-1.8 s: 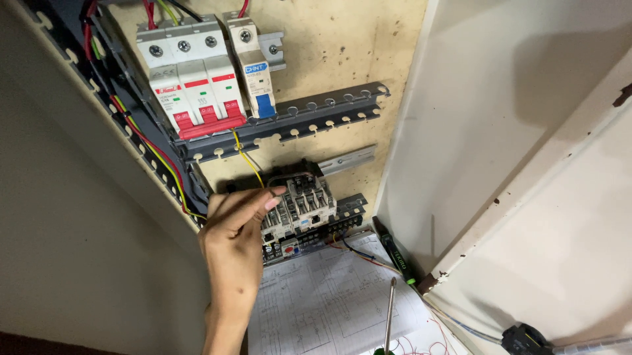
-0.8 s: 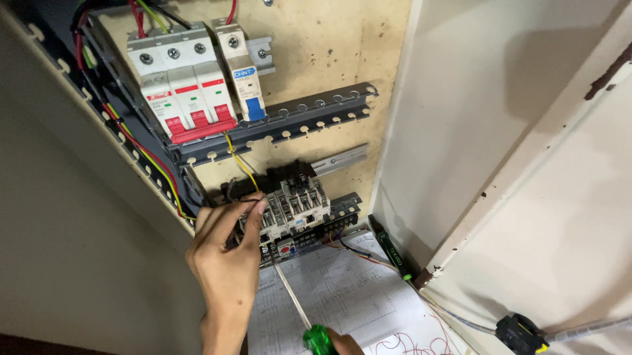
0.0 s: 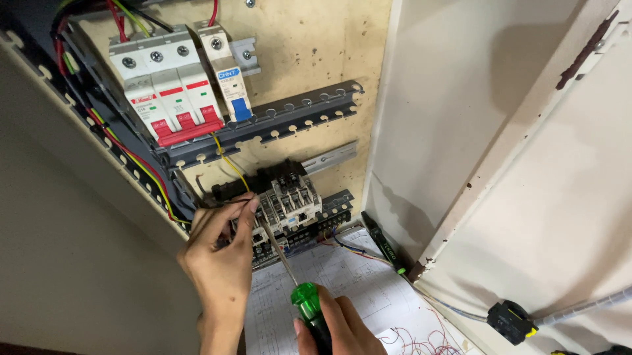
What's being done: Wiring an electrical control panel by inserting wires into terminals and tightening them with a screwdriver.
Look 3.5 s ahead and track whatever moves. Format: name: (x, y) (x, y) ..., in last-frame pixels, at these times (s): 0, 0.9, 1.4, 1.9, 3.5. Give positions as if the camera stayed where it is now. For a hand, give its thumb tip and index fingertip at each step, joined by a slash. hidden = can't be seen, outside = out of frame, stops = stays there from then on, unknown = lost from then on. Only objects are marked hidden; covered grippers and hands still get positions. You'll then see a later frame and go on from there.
green and black screwdriver: (305, 297) (289, 295) (287, 275) (305, 276) (300, 278)
short black wire: (227, 202) (223, 172) stops
left hand: (255, 204)/(251, 203) (269, 288)/(292, 273) (282, 265)/(299, 270) (280, 270)/(318, 262) (288, 285)/(306, 261)
right hand: (298, 319)/(316, 287) (293, 334)/(275, 308) (337, 322)/(336, 304) (341, 330)/(344, 313) (326, 326)/(329, 292)

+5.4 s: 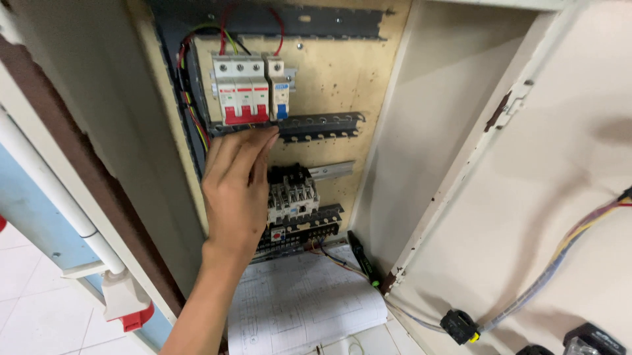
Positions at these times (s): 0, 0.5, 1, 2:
green and black screwdriver: hidden hidden (352, 287) (336, 145)
left hand: (271, 144)/(276, 129) (279, 133)/(261, 127) (287, 181)/(282, 182) (277, 155)/(280, 155)

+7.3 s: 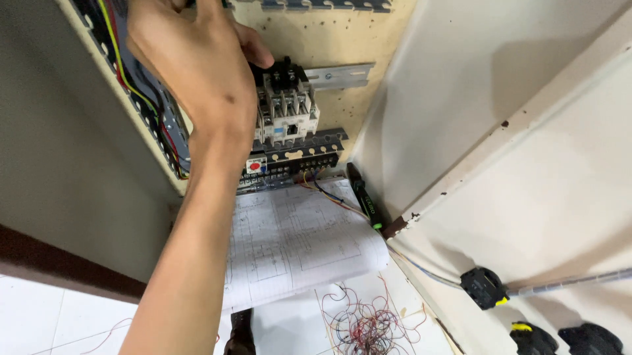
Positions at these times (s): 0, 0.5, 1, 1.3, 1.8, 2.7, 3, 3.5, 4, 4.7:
green and black screwdriver: hidden hidden (369, 313) (316, 183) (285, 75) outside (243, 8) (246, 20) (246, 21) (240, 11)
left hand: outside/(205, 12) outside outside outside (256, 70)/(306, 48) (179, 22)/outside (234, 61)/(279, 13) (242, 56)/(279, 5) (225, 36)/outside (242, 50)/(277, 9)

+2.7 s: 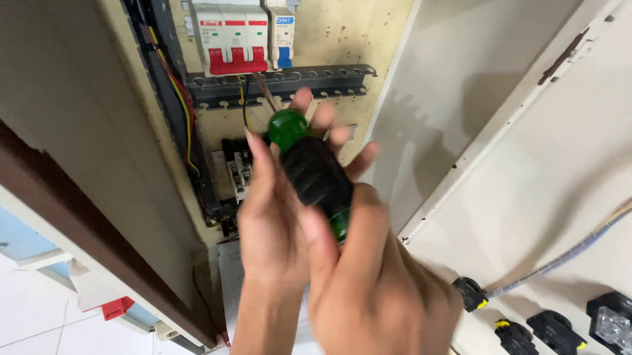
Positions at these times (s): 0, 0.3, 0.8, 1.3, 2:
green and black screwdriver: (288, 130) (297, 136) (294, 138) (297, 140) (290, 132)
left hand: (257, 140)/(306, 100) (287, 157)/(307, 126) (288, 152)/(304, 119) (277, 141)/(301, 115) (283, 145)/(299, 116)
right hand: (325, 210)/(358, 187) (314, 230)/(343, 176) (315, 224)/(353, 168) (339, 224)/(343, 162) (328, 189)/(308, 131)

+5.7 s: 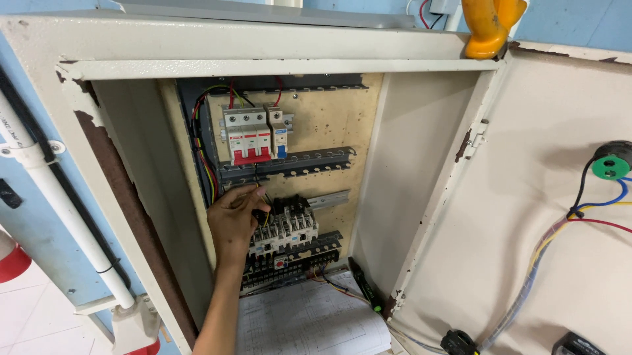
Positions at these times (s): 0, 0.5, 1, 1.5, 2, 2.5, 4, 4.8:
green and black screwdriver: hidden hidden (313, 245) (267, 213) (269, 214) (271, 218) (267, 223) (266, 222)
short yellow wire: (266, 200) (266, 200) (266, 200) (260, 195) (254, 190) (247, 184) (257, 181) (257, 181)
left hand: (258, 188)/(258, 184) (254, 188)/(257, 183) (252, 193)/(261, 186) (256, 193)/(259, 189) (260, 197)/(260, 190) (250, 197)/(250, 192) (265, 203)/(266, 190) (276, 198)/(266, 185)

